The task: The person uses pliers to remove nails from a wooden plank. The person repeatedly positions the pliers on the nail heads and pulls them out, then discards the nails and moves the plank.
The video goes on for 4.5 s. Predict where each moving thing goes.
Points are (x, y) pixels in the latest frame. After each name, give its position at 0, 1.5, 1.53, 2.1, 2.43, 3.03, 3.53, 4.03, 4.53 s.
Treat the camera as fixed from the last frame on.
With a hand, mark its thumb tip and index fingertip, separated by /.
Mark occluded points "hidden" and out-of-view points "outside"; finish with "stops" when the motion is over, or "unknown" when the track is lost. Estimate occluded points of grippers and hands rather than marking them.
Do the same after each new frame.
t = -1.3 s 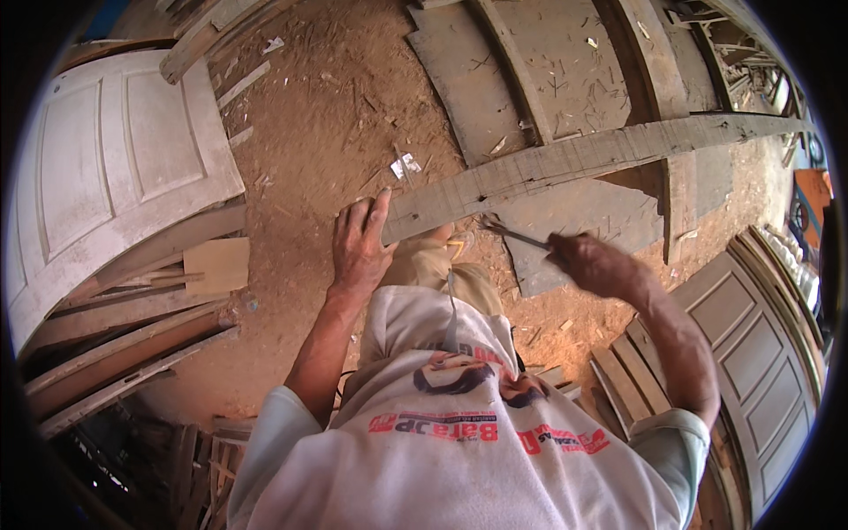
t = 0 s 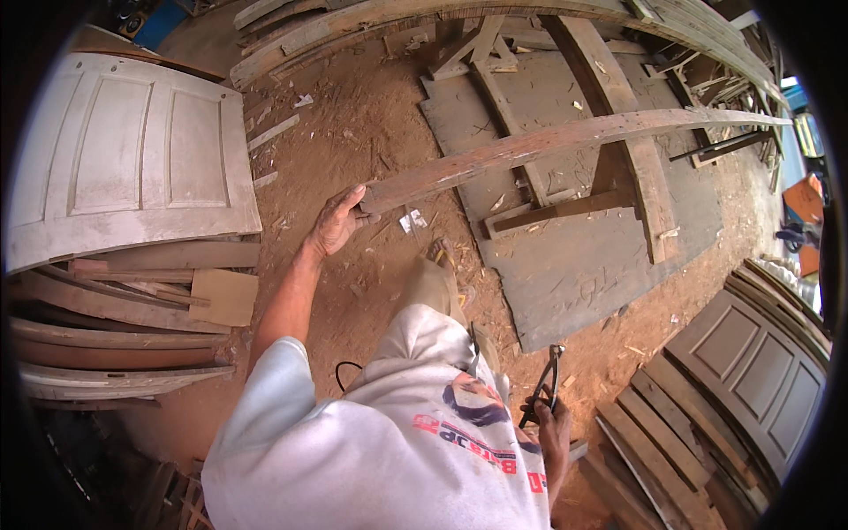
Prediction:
long wooden plank with a reddish edge: (576, 135) (520, 88) (518, 88) (541, 107) (566, 101) (595, 91) (623, 105) (607, 104) (618, 116)
black-handled pliers: (546, 382) (358, 179) (359, 182) (381, 187) (376, 195) (380, 167) (479, 149) (375, 164) (482, 186)
left hand: (361, 188)/(377, 186) (372, 185)/(378, 171) (376, 182)/(381, 169) (383, 191)/(390, 177) (370, 198)/(385, 185) (407, 203)/(417, 157) (441, 186)/(442, 164) (408, 201)/(423, 163) (452, 208)/(464, 166)
right hand: (541, 402)/(543, 386) (355, 205)/(373, 195) (353, 200)/(371, 189) (358, 199)/(384, 170) (364, 153)/(375, 158) (373, 130)/(376, 150) (474, 119)/(458, 135) (373, 136)/(377, 149) (514, 163)/(496, 167)

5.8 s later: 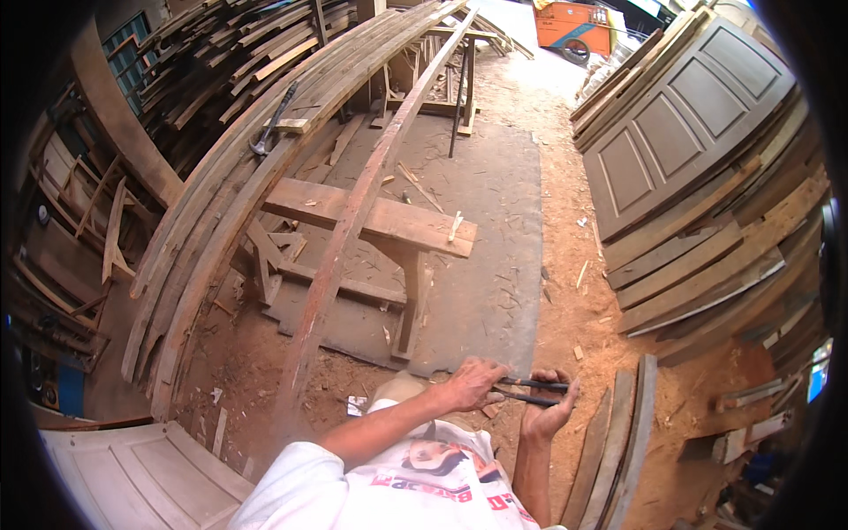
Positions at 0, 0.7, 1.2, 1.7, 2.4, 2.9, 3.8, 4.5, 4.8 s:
long wooden plank with a reddish edge: (358, 209) (358, 209) (358, 209) (358, 209) (440, 64) (440, 63) (446, 70) (446, 69) (440, 74)
black-handled pliers: (525, 390) (560, 275) (551, 245) (550, 175) (521, 135) (494, 116) (452, 62) (445, 69) (444, 70)
left hand: (497, 401)/(508, 370) (531, 289)/(546, 270) (531, 243)/(540, 234) (549, 179)/(550, 155) (422, 85)/(412, 81) (434, 80)/(423, 96) (438, 99)/(416, 105) (437, 93)/(416, 101) (430, 101)/(411, 109)
right hand: (581, 381)/(559, 373) (599, 264)/(567, 268) (571, 220)/(545, 245) (552, 180)/(548, 192) (523, 132)/(525, 143) (497, 113)/(497, 122) (464, 64)/(465, 69) (455, 71)/(457, 74) (454, 71)/(456, 77)

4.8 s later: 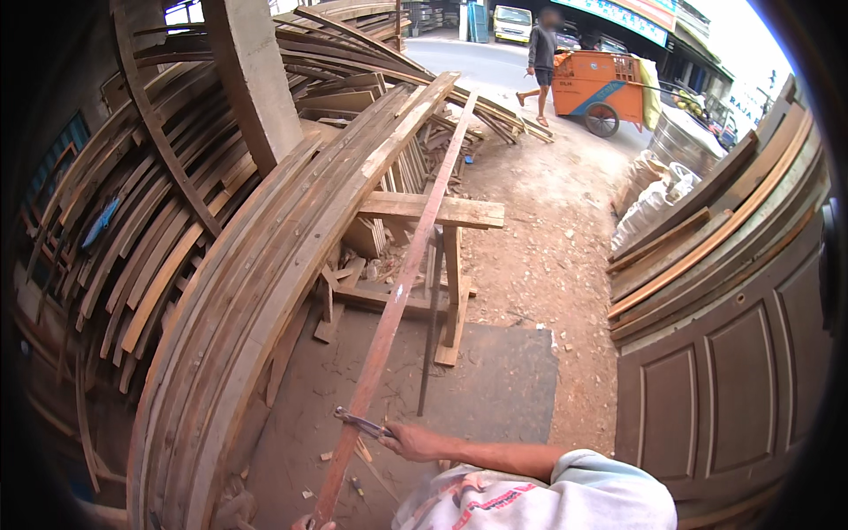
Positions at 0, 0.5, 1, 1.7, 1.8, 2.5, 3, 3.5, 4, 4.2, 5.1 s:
long wooden plank with a reddish edge: (378, 358) (374, 354) (367, 360) (362, 379) (361, 380) (359, 363) (361, 375) (359, 377) (362, 378) (358, 381) (360, 387)
black-handled pliers: (363, 425) (366, 428) (354, 428) (352, 424) (349, 423) (347, 420) (353, 423) (352, 424) (355, 421) (351, 425) (346, 441)
left hand: (334, 525)/(312, 513) (325, 521)/(305, 510) (323, 521)/(306, 511) (318, 522)/(301, 510) (319, 522)/(304, 510) (307, 501)/(302, 500) (300, 502)/(300, 504) (290, 504)/(299, 509) (291, 503)/(301, 508) stops
right hand: (381, 439)/(391, 437) (378, 443)/(390, 447) (365, 436)/(392, 449) (362, 434)/(384, 450) (363, 432)/(379, 445) (359, 430)/(374, 446) (363, 432)/(394, 449) (362, 431)/(392, 452) (362, 432)/(390, 447) (365, 433)/(396, 451) (363, 452)/(380, 459)

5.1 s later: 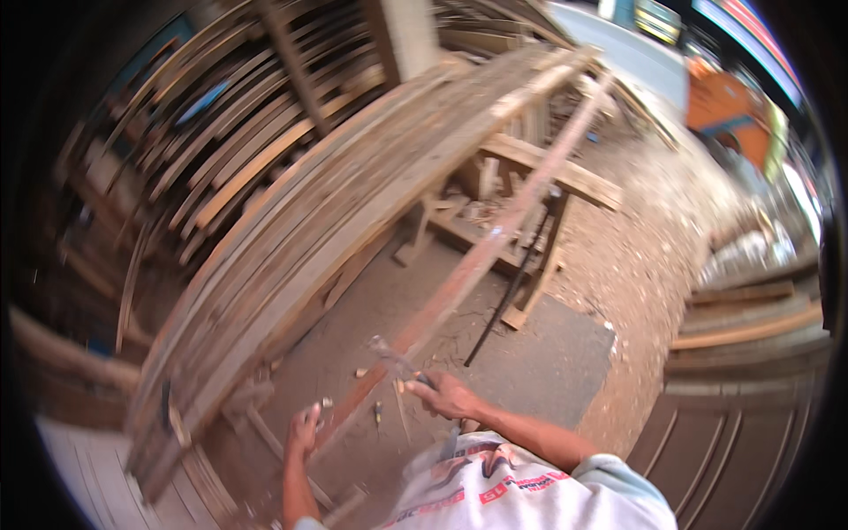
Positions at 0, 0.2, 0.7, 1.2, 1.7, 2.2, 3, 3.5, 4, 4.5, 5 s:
long wooden plank with a reddish edge: (427, 318) (371, 383) (312, 432) (296, 438) (348, 422) (393, 373) (351, 430) (366, 428) (407, 355) stops
black-handled pliers: (401, 366) (397, 388) (382, 421) (355, 435) (365, 430) (392, 390) (299, 265) stops
left hand: (318, 404)/(320, 408) (317, 397)/(315, 401) (307, 408)/(289, 403) (324, 426)/(305, 420) (317, 448)/(298, 440) (299, 448)/(295, 450) (311, 440)/(303, 444) (312, 440)/(308, 444) (275, 384)/(264, 370) (296, 383)/(293, 374) (284, 411)/(248, 383)
right hand: (411, 383)/(423, 395) (407, 397)/(421, 407) (382, 399)/(396, 404) (360, 413)/(376, 422) (382, 422)/(394, 434) (410, 395)/(431, 400) (327, 282)/(330, 262) (360, 302)/(366, 290) (602, 413)/(680, 263) (651, 327)/(598, 227) (616, 356)/(595, 172)

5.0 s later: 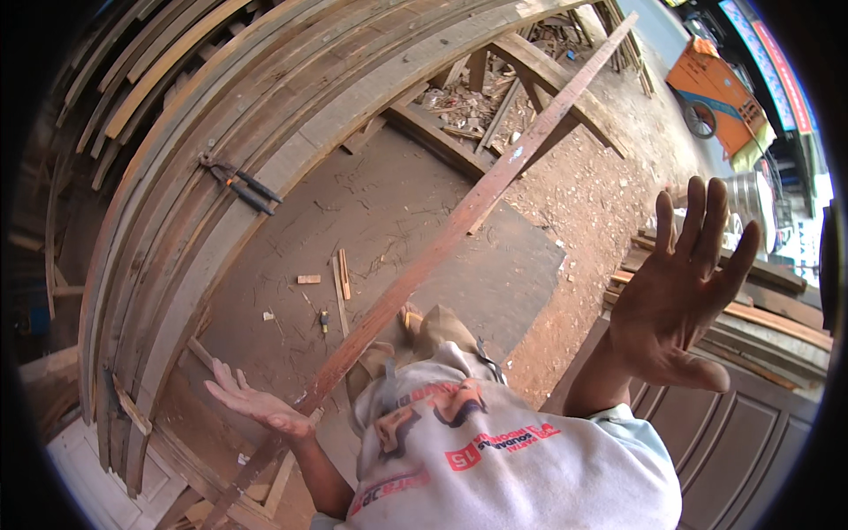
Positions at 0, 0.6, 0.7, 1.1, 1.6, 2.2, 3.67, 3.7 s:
long wooden plank with a reddish edge: (421, 268) (421, 268) (421, 268) (395, 296) (423, 277) (439, 289) (346, 397) (348, 395)
left hand: (270, 417)/(206, 379) (311, 370)/(282, 347) (320, 366)/(293, 346) (362, 346)/(330, 321) (373, 353)/(343, 325) (372, 371)/(337, 342) (370, 390)/(335, 380) (367, 388)/(331, 379)
right hand: (716, 411)/(750, 223) (649, 326)/(601, 200) (556, 237)/(549, 185) (480, 229)/(471, 207) (486, 229)/(473, 229) (478, 242)/(466, 257) (459, 284)/(439, 304) (448, 295)/(432, 311)

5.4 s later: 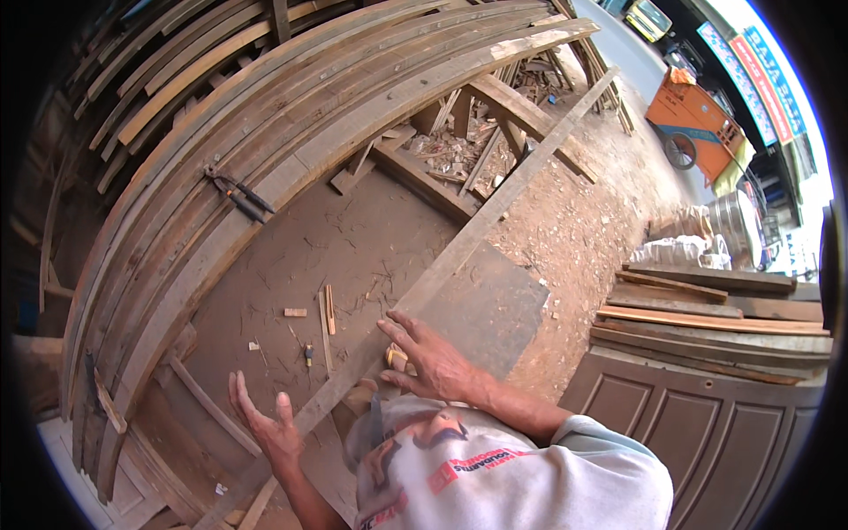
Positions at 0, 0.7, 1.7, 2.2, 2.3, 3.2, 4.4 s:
long wooden plank with a reddish edge: (408, 311) (408, 311) (408, 311) (326, 397) (333, 388) (413, 295) (502, 191)
left hand: (286, 395)/(238, 376) (215, 471)/(184, 483) (264, 396)/(223, 403) (300, 382)/(276, 386) (300, 385)/(281, 388) (321, 365)/(305, 356) (425, 297)/(399, 276)
right hand: (387, 378)/(381, 323) (298, 387)/(287, 338) (355, 321)/(345, 289) (387, 330)/(380, 297) (388, 337)/(381, 306) (396, 386)/(403, 367) (525, 237)/(520, 242)

